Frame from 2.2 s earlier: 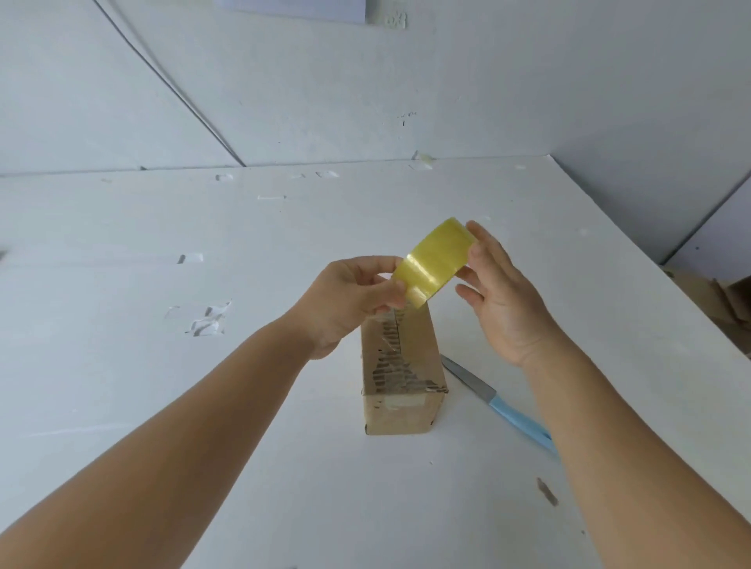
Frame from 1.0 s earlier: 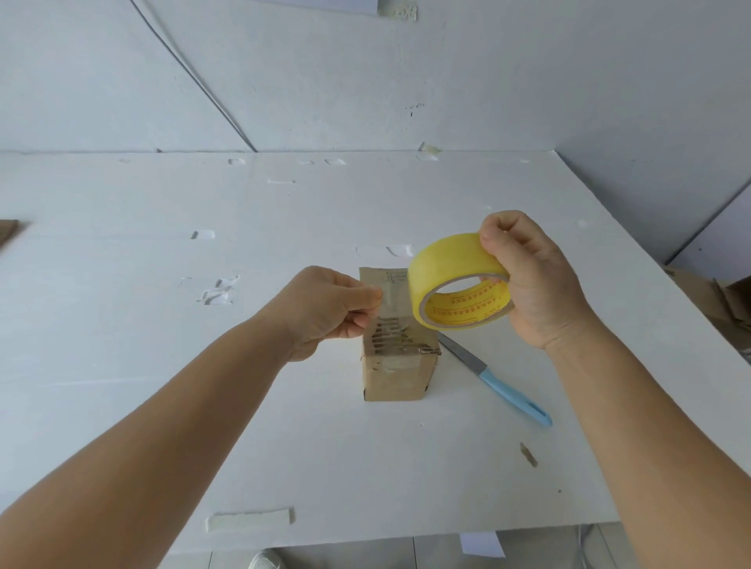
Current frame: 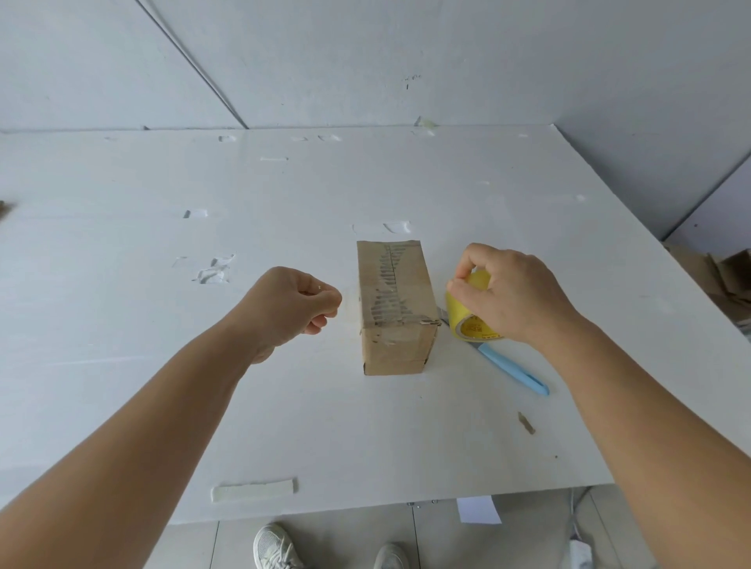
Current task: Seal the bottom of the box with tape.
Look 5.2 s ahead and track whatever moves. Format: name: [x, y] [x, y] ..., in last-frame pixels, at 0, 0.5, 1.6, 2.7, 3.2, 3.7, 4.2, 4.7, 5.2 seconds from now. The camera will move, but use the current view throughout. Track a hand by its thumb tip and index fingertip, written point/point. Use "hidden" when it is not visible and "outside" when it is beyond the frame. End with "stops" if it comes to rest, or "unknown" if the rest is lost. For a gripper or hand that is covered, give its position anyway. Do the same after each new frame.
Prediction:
yellow tape roll: [474, 309] [468, 317] [460, 328] [458, 329] [467, 326] [486, 327] [493, 325] [503, 291] [497, 282]
narrow cardboard box: [395, 307] [395, 307] [395, 307] [395, 307] [392, 311] [390, 310] [390, 333] stops
left hand: [333, 298]/[335, 309] [338, 310]/[340, 318] [341, 337]/[340, 318] [387, 336]/[410, 299] [453, 331]/[450, 298] [452, 328]/[455, 293] [487, 320]/[488, 322] [477, 294]/[480, 298] [474, 288]/[476, 288]
right hand: [449, 280]/[460, 281] [446, 291]/[456, 293] [436, 298]/[446, 302] [435, 296]/[443, 299] [470, 293]/[465, 304] [470, 297]/[474, 309] [502, 281]/[502, 285] [495, 331]/[558, 280] [509, 351]/[490, 324]

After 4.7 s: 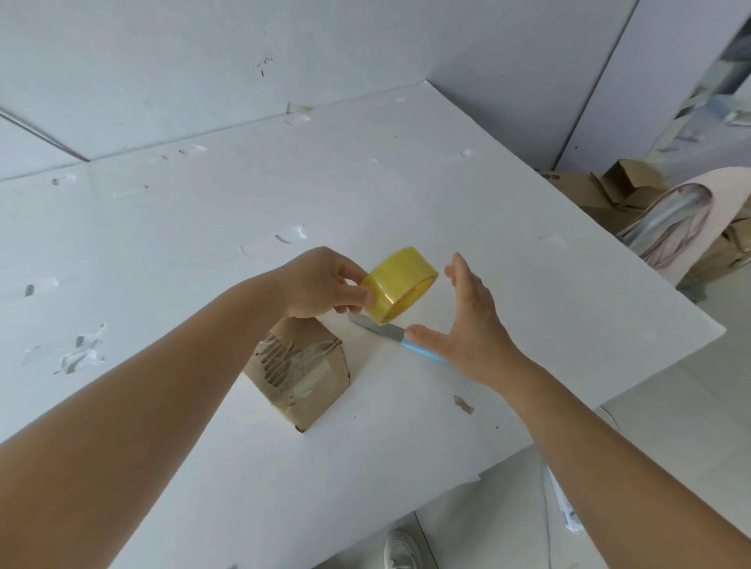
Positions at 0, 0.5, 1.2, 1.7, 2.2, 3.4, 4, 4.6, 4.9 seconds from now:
yellow tape roll: [399, 285] [391, 277] [393, 265] [395, 266] [391, 250] [349, 209] stops
blue-handled knife: [406, 339] [415, 337] [434, 343] [430, 357] [402, 345] [403, 368] stops
left hand: [374, 296]/[378, 299] [370, 290]/[371, 291] [368, 285]/[372, 286] [374, 280]/[374, 276] [366, 274]/[366, 267] [334, 245]/[335, 238] stops
right hand: [405, 326]/[453, 254] [429, 336]/[405, 314] [440, 330]/[400, 299] [424, 348]/[387, 337] [408, 349]/[385, 318] [327, 321]/[333, 326] [339, 303]/[306, 311] [319, 348]/[311, 332] [292, 390]/[314, 334]

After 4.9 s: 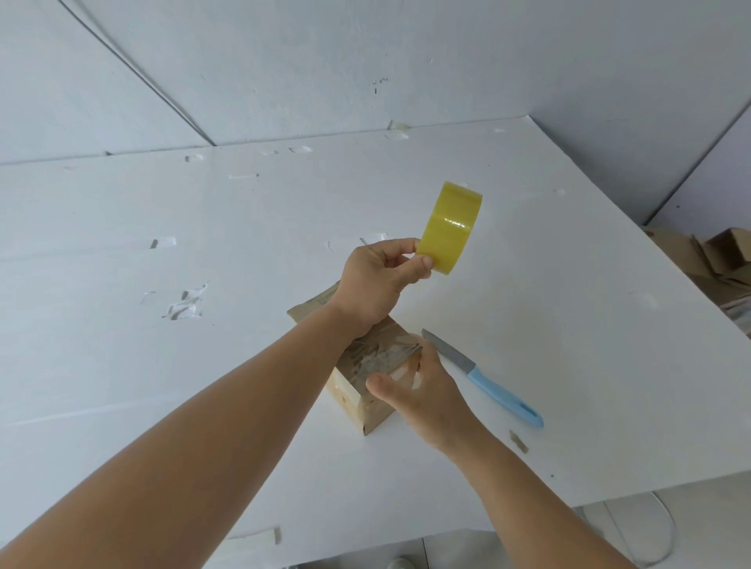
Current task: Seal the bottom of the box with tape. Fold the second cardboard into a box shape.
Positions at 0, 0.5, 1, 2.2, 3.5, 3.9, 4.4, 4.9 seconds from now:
yellow tape roll: [449, 228] [472, 252] [487, 279] [522, 344] stops
narrow cardboard box: [365, 359] [365, 359] [365, 359] [355, 359] [303, 257] [309, 259] [376, 209] [490, 147]
left hand: [431, 257]/[432, 250] [454, 284]/[464, 257] [483, 292]/[455, 274] [365, 371]/[321, 307] [334, 307]/[309, 269] [304, 304]/[289, 266] [398, 262]/[361, 228] [453, 201]/[458, 182]
right hand: [371, 379]/[390, 335] [463, 259]/[462, 278] [485, 272]/[493, 297] [393, 336]/[384, 304] [352, 289]/[344, 272] [370, 287]/[401, 251] [396, 241]/[404, 226] [499, 190]/[501, 163]

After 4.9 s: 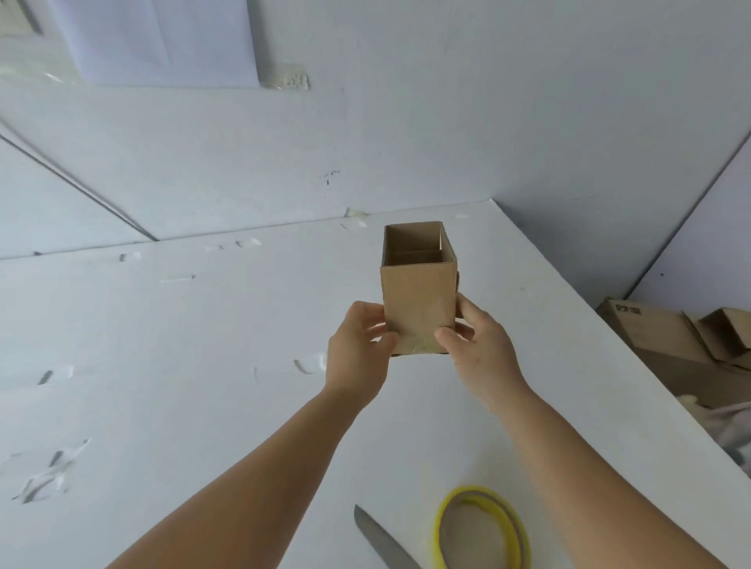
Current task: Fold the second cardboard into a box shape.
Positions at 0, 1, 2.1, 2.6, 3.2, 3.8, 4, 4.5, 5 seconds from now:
narrow cardboard box: [419, 289] [446, 260] stops
left hand: [388, 338]/[390, 318] [429, 296]/[422, 283] outside/[32, 517] outside outside outside outside outside outside
right hand: [442, 326]/[444, 288] [465, 295]/[464, 277] outside/[112, 493] outside outside outside outside outside outside

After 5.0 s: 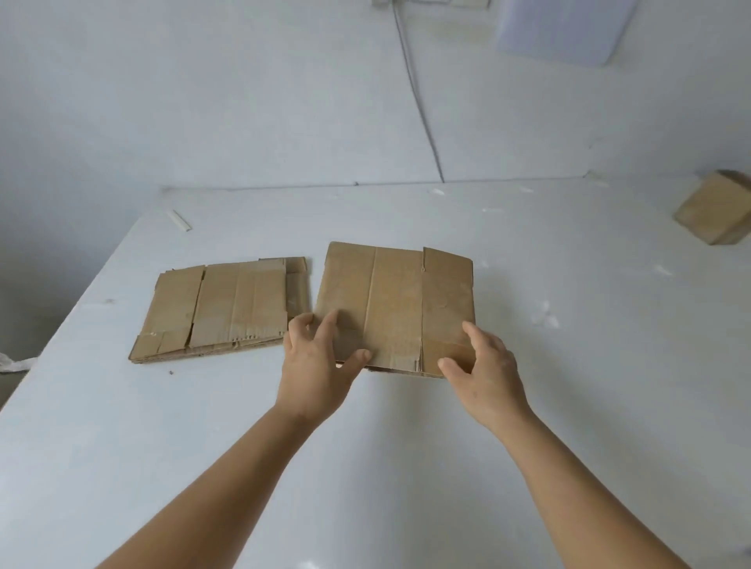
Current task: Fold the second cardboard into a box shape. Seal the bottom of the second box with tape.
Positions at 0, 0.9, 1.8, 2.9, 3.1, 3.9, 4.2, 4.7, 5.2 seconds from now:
wide folding cardboard box: [395, 309] outside outside outside outside outside outside outside outside
left hand: [367, 351]/[338, 310] outside outside outside outside outside outside outside outside
right hand: [443, 354]/[466, 317] outside outside outside outside outside outside outside outside

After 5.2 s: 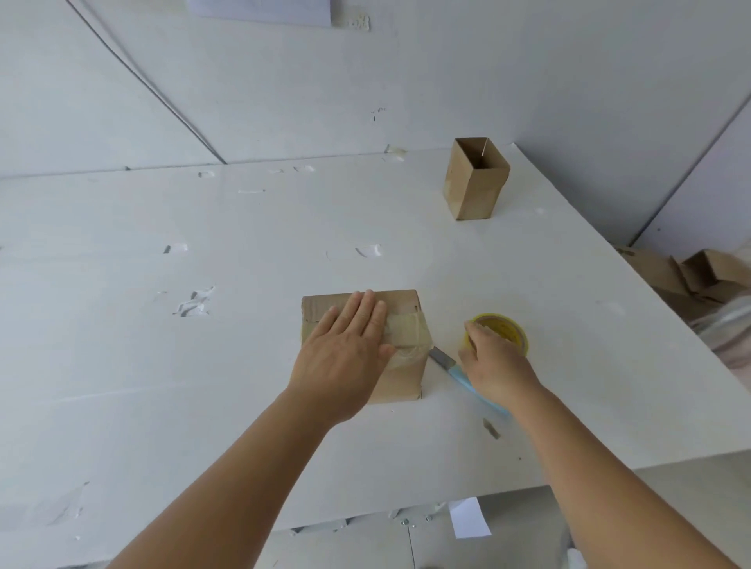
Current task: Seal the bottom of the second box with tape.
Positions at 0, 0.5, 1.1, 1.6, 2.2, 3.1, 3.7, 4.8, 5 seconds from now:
yellow tape roll: [496, 338] [494, 324] [385, 263] [363, 267] [378, 278] [356, 289] [344, 295] [338, 293] [337, 293]
left hand: [390, 337]/[381, 289] [389, 337]/[379, 289] [363, 307]/[352, 268] [341, 293]/[341, 302] [329, 286]/[334, 299] [296, 289]/[297, 305] [290, 300]/[274, 315] [290, 321]/[294, 325] [295, 324]/[298, 328]
right hand: [466, 346]/[466, 338] [500, 334]/[492, 336] [395, 270]/[392, 256] [369, 280]/[366, 266] [360, 279]/[412, 254] [376, 275]/[393, 253] [354, 295]/[367, 272] [355, 287]/[363, 267] [353, 289]/[363, 269]

